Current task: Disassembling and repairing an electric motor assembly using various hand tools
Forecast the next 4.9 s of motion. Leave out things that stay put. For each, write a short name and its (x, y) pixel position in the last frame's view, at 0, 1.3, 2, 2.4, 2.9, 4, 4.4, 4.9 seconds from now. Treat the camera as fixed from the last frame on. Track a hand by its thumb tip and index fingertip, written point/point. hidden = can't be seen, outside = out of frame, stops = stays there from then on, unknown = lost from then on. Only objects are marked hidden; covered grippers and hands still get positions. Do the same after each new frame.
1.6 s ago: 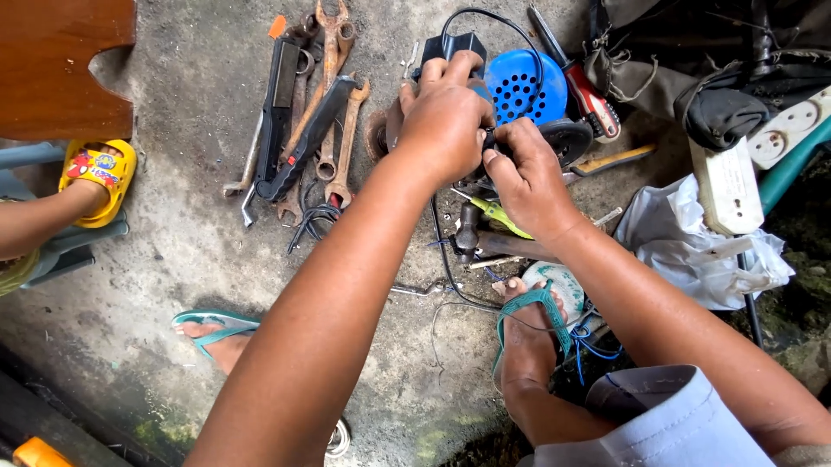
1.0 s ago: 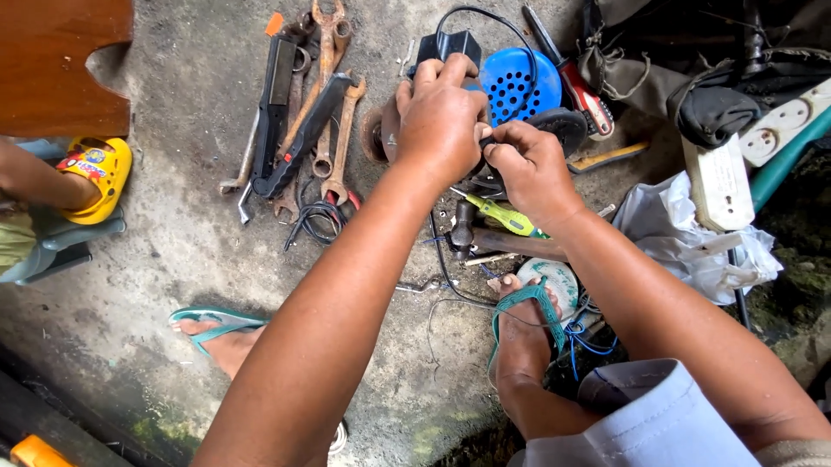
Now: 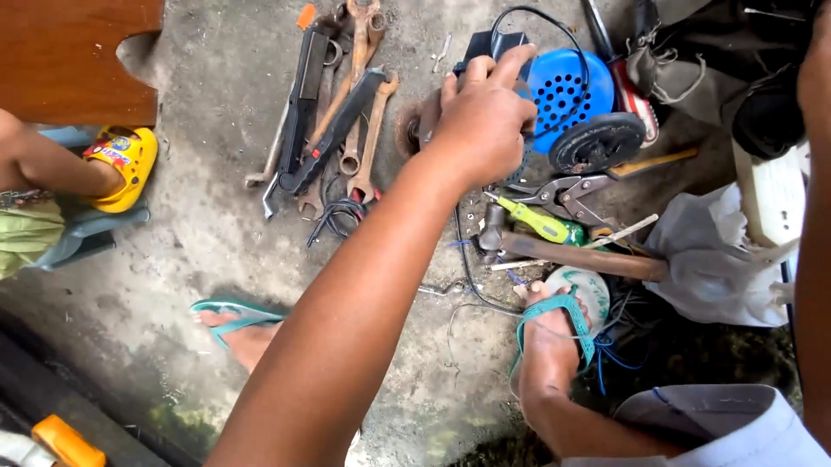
black round motor end cover: (597, 143) (596, 142) (588, 149) (580, 148) (583, 147) (532, 148) (527, 147) (536, 146)
left hand: (510, 135)/(521, 143) (515, 147)/(528, 140) (520, 150)/(529, 140) (519, 147)/(524, 142) (519, 146)/(523, 140) (502, 153)/(513, 136) (511, 138)/(523, 139) (516, 147)/(527, 148)
right hand: (829, 10)/(810, 4) (623, 154)/(622, 130) (611, 163)/(621, 106) (602, 164)/(619, 112) (590, 165)/(602, 154) (555, 153)/(547, 137) (559, 158)/(550, 138) (562, 152)/(557, 138)

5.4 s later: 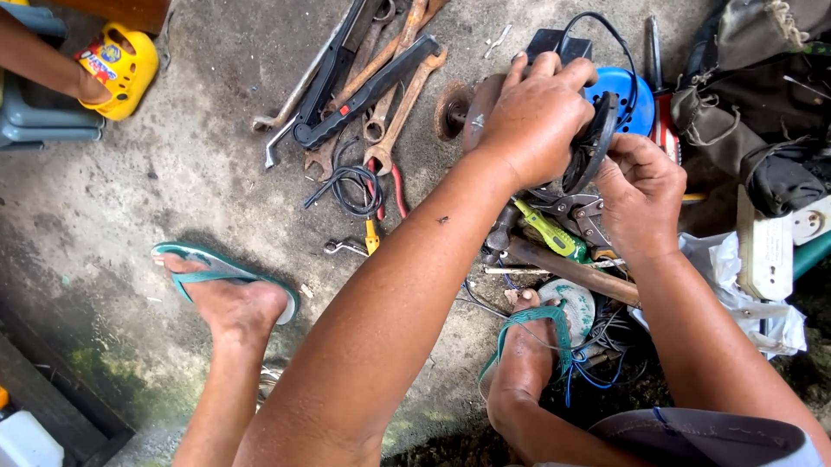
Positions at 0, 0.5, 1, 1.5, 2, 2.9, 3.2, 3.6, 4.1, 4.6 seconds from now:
black round motor end cover: (592, 143) (596, 147) (595, 146) (590, 142) (589, 142) (579, 139) stops
wooden-handled ball-peen hammer: (558, 265) (558, 265) (558, 265) (558, 265) (558, 265) (558, 265) (558, 265) (542, 253) (553, 284) (633, 213)
left hand: (556, 140)/(575, 139) (563, 147)/(588, 123) (560, 144)/(581, 138) (540, 210)/(577, 58) (541, 200)/(584, 59) (544, 210)/(590, 71) (554, 202)/(591, 76) (552, 203)/(593, 92) (536, 203)/(596, 91) (535, 203)/(593, 92)
right hand: (595, 158)/(598, 148) (591, 159)/(600, 148) (594, 163)/(598, 152) (605, 163)/(599, 154) (608, 161)/(602, 158) (594, 155)/(598, 154) (587, 153)/(592, 151) (545, 260)/(551, 247) (548, 296)/(556, 276) (628, 217)/(627, 219)

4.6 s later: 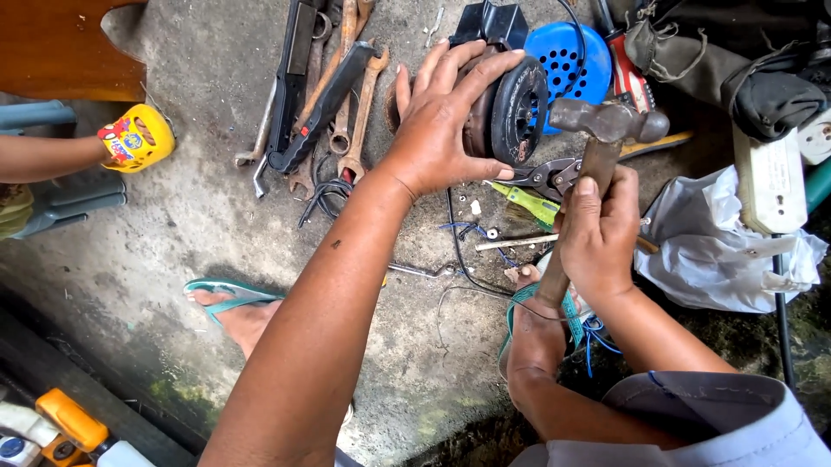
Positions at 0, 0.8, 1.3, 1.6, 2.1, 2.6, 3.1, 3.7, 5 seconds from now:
wooden-handled ball-peen hammer: (595, 175) (581, 148) (559, 191) (577, 192) stops
red and white handled screwdriver: (625, 71) (625, 71) (625, 71) (618, 61) (712, 123) (695, 125) (689, 124) (681, 117) (680, 112)
right hand: (585, 181)/(588, 182) (577, 156)/(580, 148) (599, 159)/(604, 187) (622, 109)/(655, 74) (796, 158)/(806, 105) (774, 147)/(778, 101) (775, 147)/(786, 98) (772, 89)/(762, 92) (780, 76)/(749, 81)

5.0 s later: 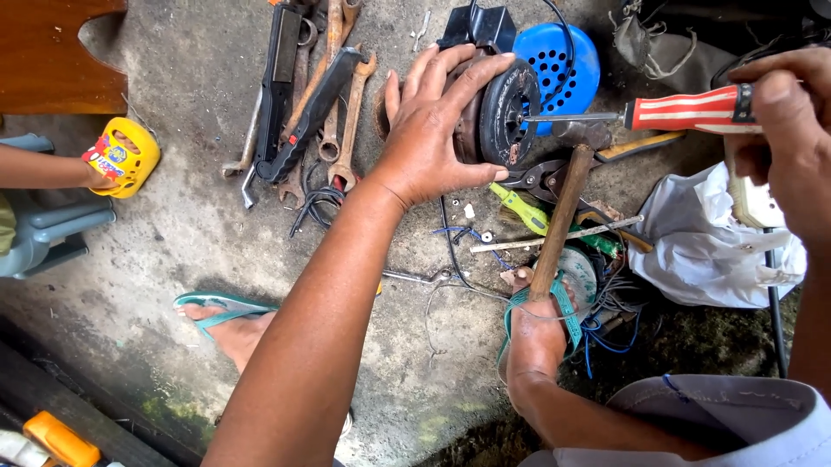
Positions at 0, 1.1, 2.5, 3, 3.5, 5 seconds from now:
red and white handled screwdriver: (675, 112) (677, 115) (673, 169) stops
right hand: (777, 71)/(744, 76) (788, 79)/(752, 75) (529, 118)/(542, 127) (530, 130)/(538, 111) (546, 133)/(532, 115) (533, 139)/(534, 129)

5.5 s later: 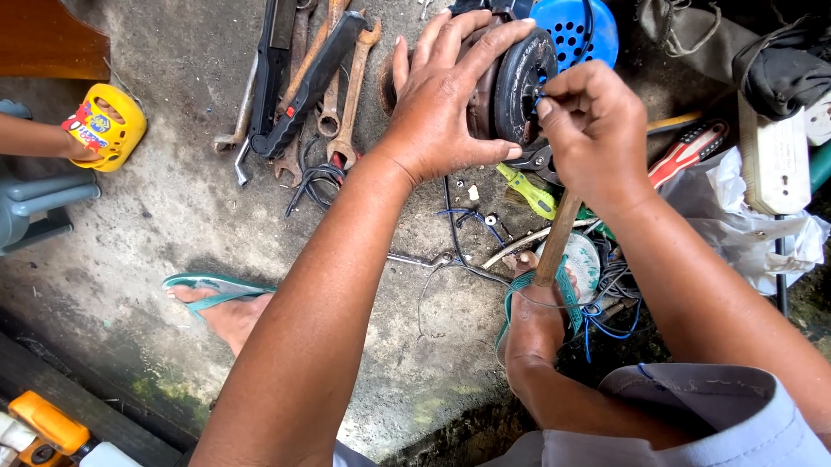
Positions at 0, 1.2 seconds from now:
wooden-handled ball-peen hammer: (567, 208) (584, 173)
right hand: (546, 109)/(553, 98) (573, 185)/(612, 143)

